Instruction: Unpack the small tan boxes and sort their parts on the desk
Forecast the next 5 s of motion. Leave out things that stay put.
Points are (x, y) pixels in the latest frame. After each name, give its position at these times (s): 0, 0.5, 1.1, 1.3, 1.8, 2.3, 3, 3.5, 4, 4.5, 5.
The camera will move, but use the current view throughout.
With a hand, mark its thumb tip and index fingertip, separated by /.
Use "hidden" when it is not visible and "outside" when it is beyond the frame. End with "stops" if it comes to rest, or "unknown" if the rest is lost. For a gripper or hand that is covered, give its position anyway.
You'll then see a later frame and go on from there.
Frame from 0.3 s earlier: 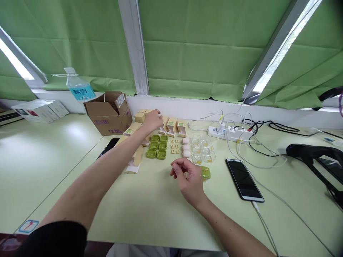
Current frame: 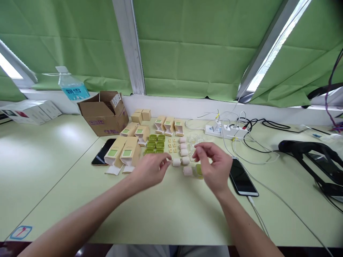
green plastic lid: (199, 170) (201, 168) (162, 176) (161, 176) (161, 170) (193, 149) (227, 142) (189, 144) (169, 153) (164, 155) (163, 158)
clear plastic cup: (199, 176) (201, 175) (183, 177) (177, 177) (162, 178) (161, 174) (208, 164) (207, 165) stops
pale pink roller: hidden hidden hidden hidden hidden (187, 151) (218, 141) (183, 147) (172, 158) (172, 159) (169, 161)
small yellow ring clip: hidden (202, 168) (173, 173) (162, 175) hidden hidden hidden hidden hidden hidden hidden
left hand: (168, 159)/(171, 160) (170, 173)/(172, 178) (159, 190)/(164, 173) (163, 187)/(163, 176) (163, 185)/(161, 175) (162, 183)/(164, 170) (208, 171)/(205, 159) (176, 155)/(175, 136) (172, 163)/(173, 150) (167, 157)/(170, 152) (164, 158)/(169, 157)
right hand: (194, 148)/(193, 150) (203, 174)/(198, 165) (163, 184)/(162, 174) (165, 178)/(165, 177) (168, 166)/(167, 169) (196, 145)/(199, 148) (230, 137)/(230, 142) (189, 140)/(191, 144) (178, 146)/(177, 148) (169, 162)/(166, 153) (169, 164)/(165, 157)

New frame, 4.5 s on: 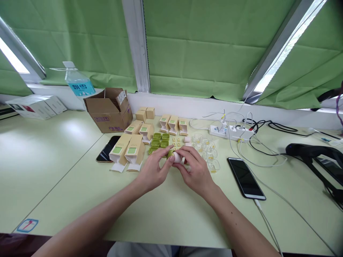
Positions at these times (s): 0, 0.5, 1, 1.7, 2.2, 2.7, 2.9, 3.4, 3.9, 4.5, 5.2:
green plastic lid: (171, 154) (169, 157) (163, 152) (154, 145) (158, 145) (171, 149) (175, 151) (176, 155) (176, 156) (177, 159) (159, 144)
pale pink roller: (178, 158) (176, 160) (175, 155) (176, 159) (170, 163) stops
left hand: (174, 156)/(175, 151) (170, 157)/(174, 156) (169, 151)/(175, 155) (162, 149)/(160, 137) (164, 150)/(160, 138) (170, 146)/(173, 150) (174, 151)/(174, 149) (181, 163)/(173, 151) (183, 163)/(175, 153) (177, 165)/(181, 152) (161, 149)/(161, 138)
right hand: (176, 161)/(173, 152) (175, 163)/(172, 156) (175, 158)/(172, 152) (173, 161)/(174, 155) (169, 168)/(170, 161) (178, 158)/(178, 154) (181, 156)/(182, 155) (181, 158)/(178, 163) (183, 160)/(177, 165) (184, 157)/(177, 160) (181, 153)/(177, 157)

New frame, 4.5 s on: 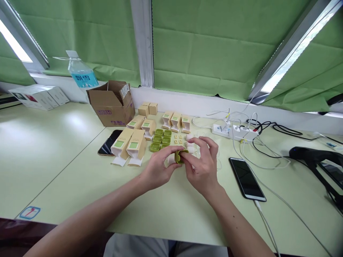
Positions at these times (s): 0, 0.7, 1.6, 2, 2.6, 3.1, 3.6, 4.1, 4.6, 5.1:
green plastic lid: (180, 156) (163, 140) (156, 156) (152, 158) stops
small tan box with green label: (143, 110) (143, 110) (143, 110) (143, 110) (146, 110) (145, 109) (166, 105) (185, 173) (180, 177) (180, 177)
left hand: (179, 162)/(184, 149) (163, 146)/(164, 135) (151, 161)/(157, 153) (147, 162)/(153, 156) (150, 119)/(147, 111) (150, 113)/(140, 103) (165, 111)/(161, 98) (178, 182)/(181, 166) (161, 170)/(175, 157) (161, 170)/(170, 164)
right hand: (187, 155)/(180, 157) (183, 151)/(179, 154) (170, 201)/(171, 206) (173, 202)/(172, 206) (174, 202)/(173, 208) (172, 197)/(172, 201) (176, 192)/(175, 196) (210, 162)/(206, 163) (196, 164)/(193, 167) (194, 167)/(189, 168)

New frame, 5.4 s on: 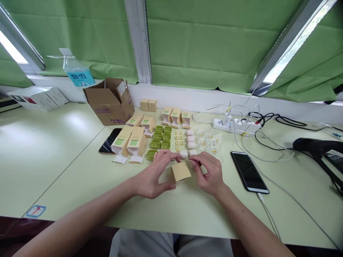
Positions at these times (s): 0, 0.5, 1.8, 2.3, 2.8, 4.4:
small tan box with green label: (181, 172) (179, 171) (182, 169) (183, 171) (182, 171) (182, 142)
green plastic lid: hidden hidden (183, 175) (182, 174) (181, 174) (199, 181)
left hand: (173, 185)/(182, 160) (174, 179)/(179, 156) (174, 181)/(185, 172) (176, 181)/(175, 172) (177, 181)/(174, 172) unknown
right hand: (194, 162)/(189, 162) (187, 175)/(178, 167) (198, 159)/(184, 160) (193, 162)/(193, 167) (185, 168)/(181, 173) (181, 155)/(185, 135)

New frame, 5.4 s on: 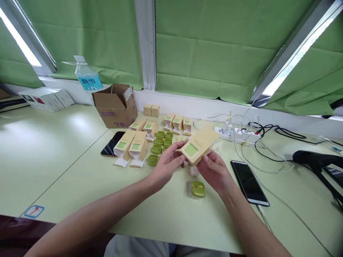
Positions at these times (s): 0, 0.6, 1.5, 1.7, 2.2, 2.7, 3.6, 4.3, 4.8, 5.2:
small tan box with green label: (197, 148) (196, 150) (193, 148) (194, 149) (194, 153) (174, 140) (144, 122) stops
green plastic lid: (198, 188) (198, 188) (198, 188) (198, 188) (198, 188) (198, 188) (198, 188) (179, 182) (179, 175) (223, 148)
clear plastic cup: (195, 195) (195, 195) (195, 195) (195, 195) (195, 195) (195, 195) (195, 195) (185, 189) (179, 185) (187, 183)
left hand: (189, 155)/(190, 144) (192, 160)/(187, 147) (187, 158)/(186, 145) (194, 167)/(188, 144) (191, 158)/(184, 156) unknown
right hand: (203, 155)/(195, 147) (200, 161)/(192, 149) (199, 154)/(190, 151) (199, 152)/(192, 150) (195, 154)/(194, 149) (195, 154)/(191, 151) (211, 147)/(208, 148) (182, 182)/(183, 180) (184, 173)/(184, 177) (229, 143)/(229, 149)

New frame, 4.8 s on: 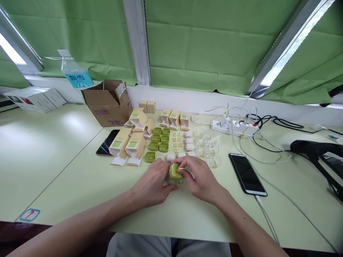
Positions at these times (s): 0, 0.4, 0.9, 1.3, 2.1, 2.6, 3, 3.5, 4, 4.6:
green plastic lid: (176, 171) (220, 141) (240, 135) (239, 135) (210, 143) (168, 143) (174, 147) (174, 148) (173, 149) (175, 147)
clear plastic cup: (176, 181) (185, 178) (204, 164) (209, 163) hidden hidden hidden hidden hidden hidden
pale pink roller: hidden (212, 142) (229, 135) (229, 135) (202, 144) (170, 146) (179, 149) (181, 151) (180, 150) (184, 147)
left hand: (175, 186)/(173, 175) (183, 186)/(185, 173) (204, 167)/(200, 157) (208, 166)/(203, 156) (189, 156)/(192, 138) (172, 149)/(174, 137) (172, 152)/(179, 141) (176, 153)/(180, 140) (175, 149)/(181, 142) (179, 154)/(180, 140)
right hand: (181, 169)/(181, 173) (225, 136)/(226, 142) (247, 131)/(244, 137) (247, 131)/(243, 137) (212, 137)/(211, 142) (183, 139)/(180, 141) (172, 152)/(179, 145) (181, 154)/(178, 146) (181, 155)/(176, 141) (185, 151)/(183, 141)

